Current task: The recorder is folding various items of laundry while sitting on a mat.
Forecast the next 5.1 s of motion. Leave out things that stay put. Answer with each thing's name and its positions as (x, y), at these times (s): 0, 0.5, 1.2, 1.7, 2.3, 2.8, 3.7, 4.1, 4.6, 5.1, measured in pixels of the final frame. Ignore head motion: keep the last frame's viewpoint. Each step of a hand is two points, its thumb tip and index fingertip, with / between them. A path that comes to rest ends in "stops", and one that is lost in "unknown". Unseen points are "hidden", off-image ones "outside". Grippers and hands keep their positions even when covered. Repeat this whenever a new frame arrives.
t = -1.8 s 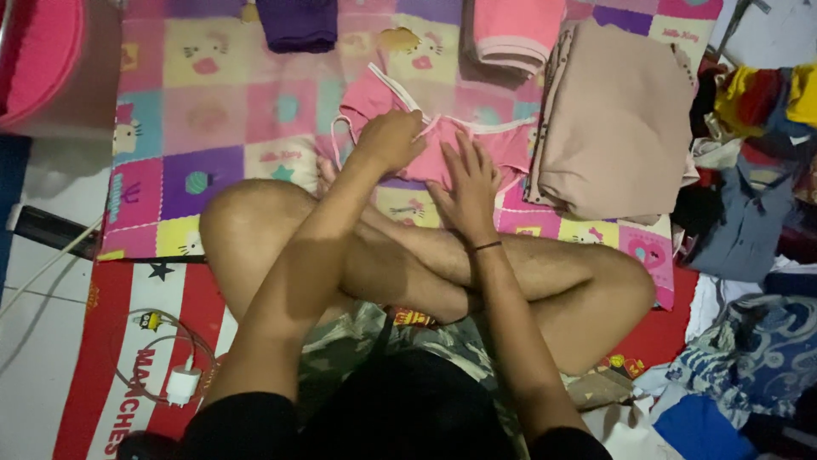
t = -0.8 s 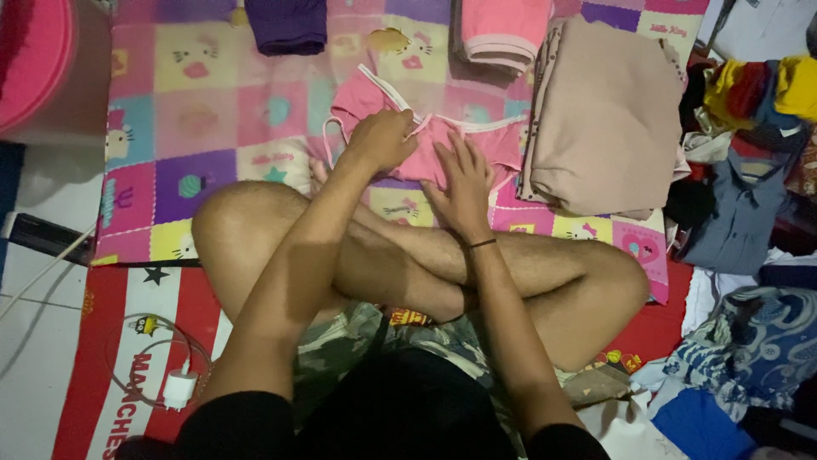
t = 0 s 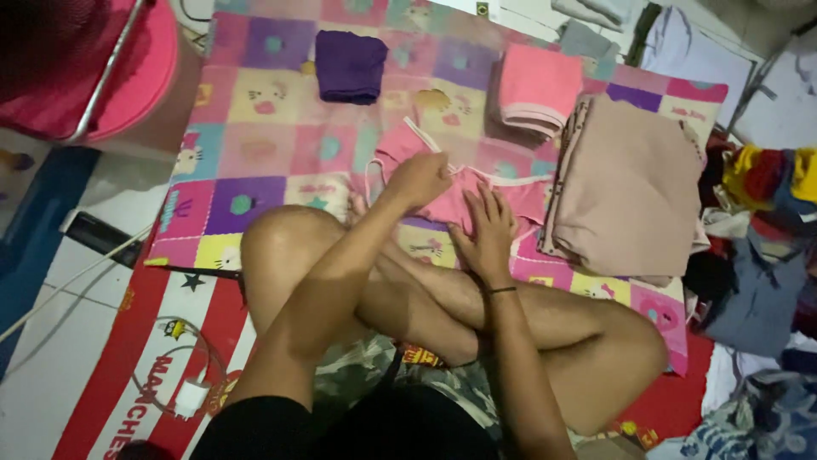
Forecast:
pink underwear with white trim: (453, 192) (460, 190) (465, 192) (465, 193) (459, 197) (462, 201) (484, 197) (477, 203) (472, 208) (495, 213)
left hand: (449, 178)/(440, 171) (455, 169)/(458, 158) (461, 167)/(464, 165) (457, 167)/(458, 170) (406, 143)/(375, 112) (403, 141)/(391, 145) (447, 179)/(440, 176) (451, 185)/(439, 178) (470, 155)/(464, 185) (470, 204)/(461, 192)
right hand: (450, 229)/(466, 192) (450, 227)/(468, 192) (442, 231)/(470, 191) (443, 229)/(467, 201) (443, 212)/(465, 181) (438, 209)/(467, 169) (495, 189)/(508, 168) (489, 190)/(500, 184) (472, 192)/(476, 179) (524, 201)/(538, 178)

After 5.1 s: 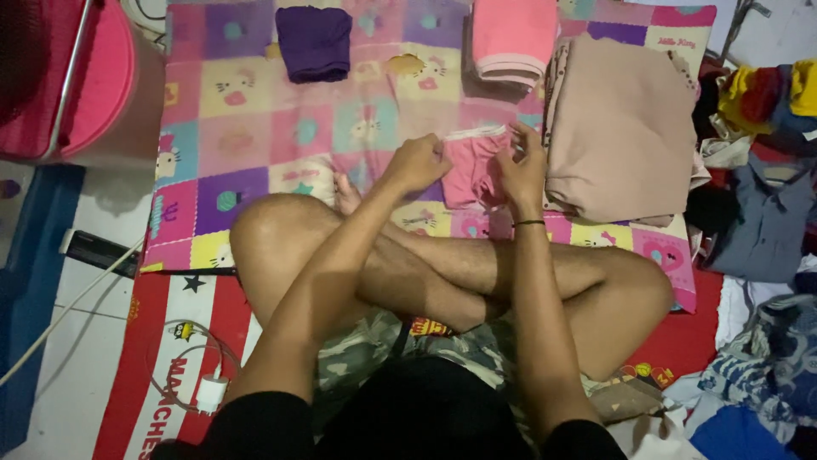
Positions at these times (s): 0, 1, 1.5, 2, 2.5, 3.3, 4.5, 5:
pink underwear with white trim: (475, 167) (444, 211) (432, 155) (504, 24) (497, 32) (498, 23) stops
white garment: (654, 438) (654, 438) (654, 438) hidden hidden hidden outside outside
brown patterned garment: (628, 399) (628, 399) (628, 399) hidden hidden hidden (582, 422) (516, 374)
left hand: (448, 162)/(438, 151) (456, 183)/(445, 174) (433, 138)/(425, 113) (408, 108)/(395, 97) (415, 120)/(404, 106) (419, 166)/(414, 155) (589, 440)/(596, 421) (531, 390)/(529, 382)
right hand: (502, 149)/(513, 122) (456, 202)/(452, 170) (459, 147)/(448, 130) (507, 71)/(500, 44) (499, 76)/(492, 58) (499, 67)/(515, 31) outside (632, 425)/(625, 418)

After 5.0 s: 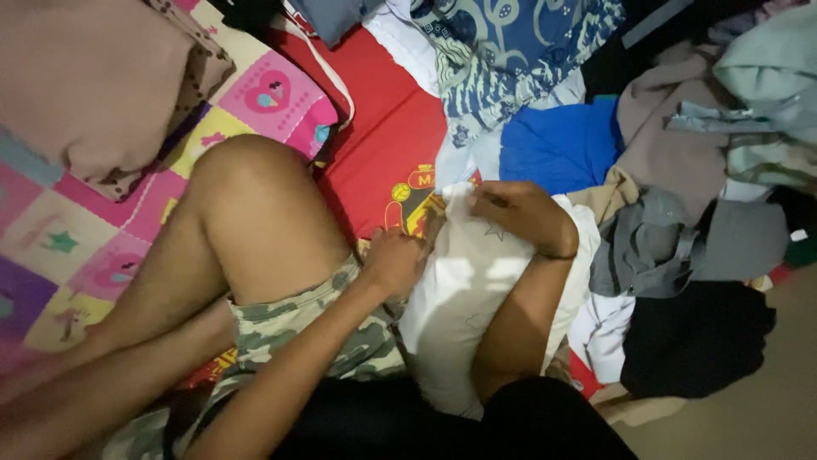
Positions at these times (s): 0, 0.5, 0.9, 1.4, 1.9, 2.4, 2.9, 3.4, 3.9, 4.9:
gray bra: (645, 243) (645, 243) (645, 243) (645, 243) (630, 214) (333, 244) (86, 321) (51, 324) outside (110, 315)
white garment: (479, 287) (521, 315) (490, 394) (402, 450) (445, 456) (403, 290) stops
brown patterned garment: (406, 262) (424, 292) (381, 248) stops
left hand: (421, 260)/(418, 254) (421, 264)/(436, 249) (375, 308)/(454, 293) (398, 423)/(430, 397) (398, 396)/(426, 371) (279, 229)/(312, 211) (30, 333)/(82, 325) outside outside (94, 353)/(82, 301)
right hand: (471, 205)/(470, 201) (432, 273)/(470, 276) (386, 401)/(397, 401) outside (603, 232)/(640, 221) (394, 307)/(362, 240) (201, 303)/(162, 266) (160, 301)/(105, 243) (139, 251)/(124, 247) (97, 212)/(92, 200)

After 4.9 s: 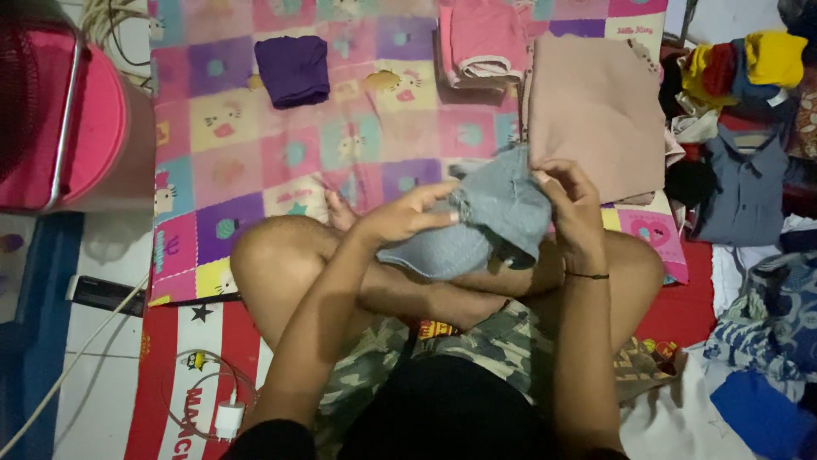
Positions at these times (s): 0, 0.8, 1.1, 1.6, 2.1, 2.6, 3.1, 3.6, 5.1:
gray bra: (479, 217) (485, 185) (483, 178) (446, 177) (446, 173) (445, 177) (466, 215) (474, 197) (432, 225)
left hand: (457, 224)/(473, 193) (439, 184)/(447, 166) (444, 208)/(442, 217) (401, 155)/(417, 142) (415, 156)/(432, 141) (407, 150)/(427, 142) (456, 209)/(468, 167) (447, 173)/(443, 183) (417, 153)/(404, 134)
right hand: (541, 178)/(542, 170) (539, 179)/(551, 137) (563, 168)/(558, 155) (474, 230)/(482, 218) (452, 211)/(479, 165) (461, 204)/(486, 156) (491, 201)/(486, 184) (526, 190)/(515, 194) (485, 292)/(478, 278)

